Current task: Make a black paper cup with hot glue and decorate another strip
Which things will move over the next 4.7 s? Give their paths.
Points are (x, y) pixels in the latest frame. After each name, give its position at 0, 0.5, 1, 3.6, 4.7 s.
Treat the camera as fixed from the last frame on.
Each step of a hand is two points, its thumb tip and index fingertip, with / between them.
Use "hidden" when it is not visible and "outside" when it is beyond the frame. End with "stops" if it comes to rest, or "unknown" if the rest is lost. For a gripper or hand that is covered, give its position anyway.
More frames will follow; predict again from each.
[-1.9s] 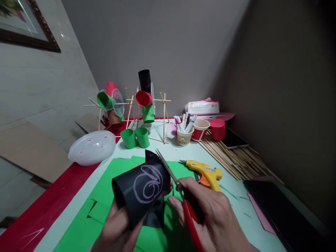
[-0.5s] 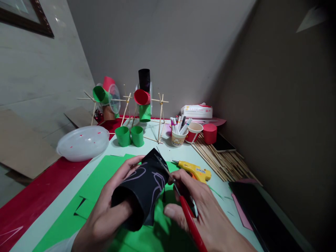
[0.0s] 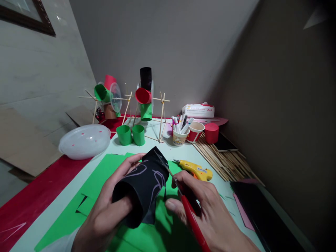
black paper cup with purple drawings: (142, 188) (141, 187) (139, 188) (122, 174) (126, 174)
left hand: (146, 183)/(141, 154) (145, 184)/(144, 153) (143, 182)/(141, 147) (95, 164)/(126, 152) (114, 175)/(130, 143)

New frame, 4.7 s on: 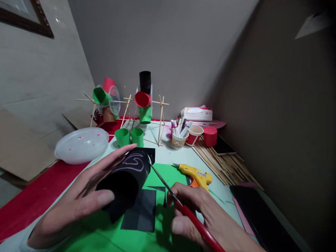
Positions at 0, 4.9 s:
left hand: (114, 184)/(129, 148) (111, 165)/(131, 153)
right hand: (165, 219)/(177, 217) (168, 224)/(178, 230)

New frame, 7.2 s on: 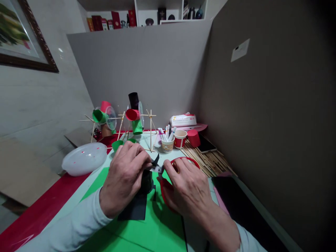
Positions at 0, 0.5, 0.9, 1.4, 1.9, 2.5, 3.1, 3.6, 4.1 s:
black paper cup with purple drawings: (146, 182) (146, 182) (146, 182) (143, 177) (137, 178) (140, 180) (139, 195) (138, 192) (140, 199)
red-handled scissors: (168, 175) (175, 161) (177, 161) (181, 162) (175, 167) (171, 170) (170, 171) (167, 173) (170, 171)
left hand: (147, 159)/(151, 164) (123, 166)/(122, 170) unknown
right hand: (166, 177)/(164, 168) (174, 169)/(171, 154) (173, 165)/(174, 154) (170, 158)/(174, 158) (162, 165)/(166, 166) (158, 175)/(159, 168) (154, 178)/(157, 168) (152, 181)/(156, 170) (153, 177)/(158, 169)

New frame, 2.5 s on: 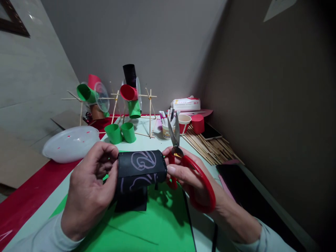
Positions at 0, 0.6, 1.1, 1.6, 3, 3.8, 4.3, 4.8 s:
black paper cup with purple drawings: (142, 170) (141, 187) (138, 184) (141, 192) (124, 183) (128, 187) (128, 186) (127, 184)
red-handled scissors: (181, 160) (179, 160) (175, 162) (178, 160) (165, 183) stops
left hand: (122, 162)/(119, 161) (143, 183)/(133, 168) (138, 174)/(142, 155) (139, 176)/(147, 154) (122, 162)/(127, 142) (135, 164)/(132, 145) (135, 164)/(132, 147) unknown
right hand: (165, 165)/(165, 156) (161, 169)/(162, 156) (157, 172)/(160, 159) (158, 167)/(161, 157) (146, 191)/(159, 183) (147, 190)/(156, 178) (148, 185)/(161, 183) (154, 183)/(166, 191)

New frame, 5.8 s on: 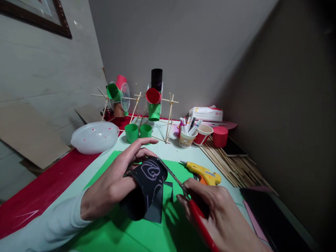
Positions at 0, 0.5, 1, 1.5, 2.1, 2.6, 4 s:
black paper cup with purple drawings: (144, 186) (143, 188) (145, 187) (148, 190) (149, 183) (148, 183) (151, 191)
left hand: (151, 171)/(157, 142) (152, 171)/(157, 140) (154, 177)/(163, 141) (153, 182)/(165, 143) (154, 177)/(160, 141) (152, 170)/(157, 140) (154, 181)/(160, 145)
right hand: (181, 196)/(193, 212) (186, 201)/(193, 212) (179, 198)/(195, 213) (178, 198)/(191, 212) (179, 197)/(195, 211) (183, 199)/(197, 215) (180, 199)/(197, 213)

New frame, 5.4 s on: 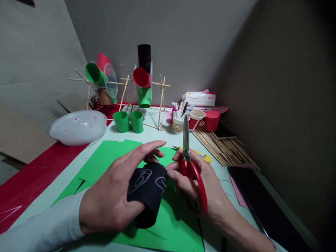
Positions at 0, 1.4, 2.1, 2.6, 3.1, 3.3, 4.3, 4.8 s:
black paper cup with purple drawings: (147, 192) (145, 172) (142, 172) (140, 172) (135, 172) (136, 171) (141, 168) (139, 176)
red-handled scissors: (189, 165) (183, 178) (182, 175) (179, 176) (178, 177) (179, 177) (187, 163) (186, 166)
left hand: (145, 191)/(166, 145) (149, 160)/(144, 145) unknown
right hand: (162, 176)/(175, 160) (165, 181)/(170, 171) (165, 177)/(178, 179) (167, 176)/(180, 185) (171, 181)/(182, 190) (173, 179)/(183, 189) (171, 163)/(184, 172) (169, 165)/(180, 172)

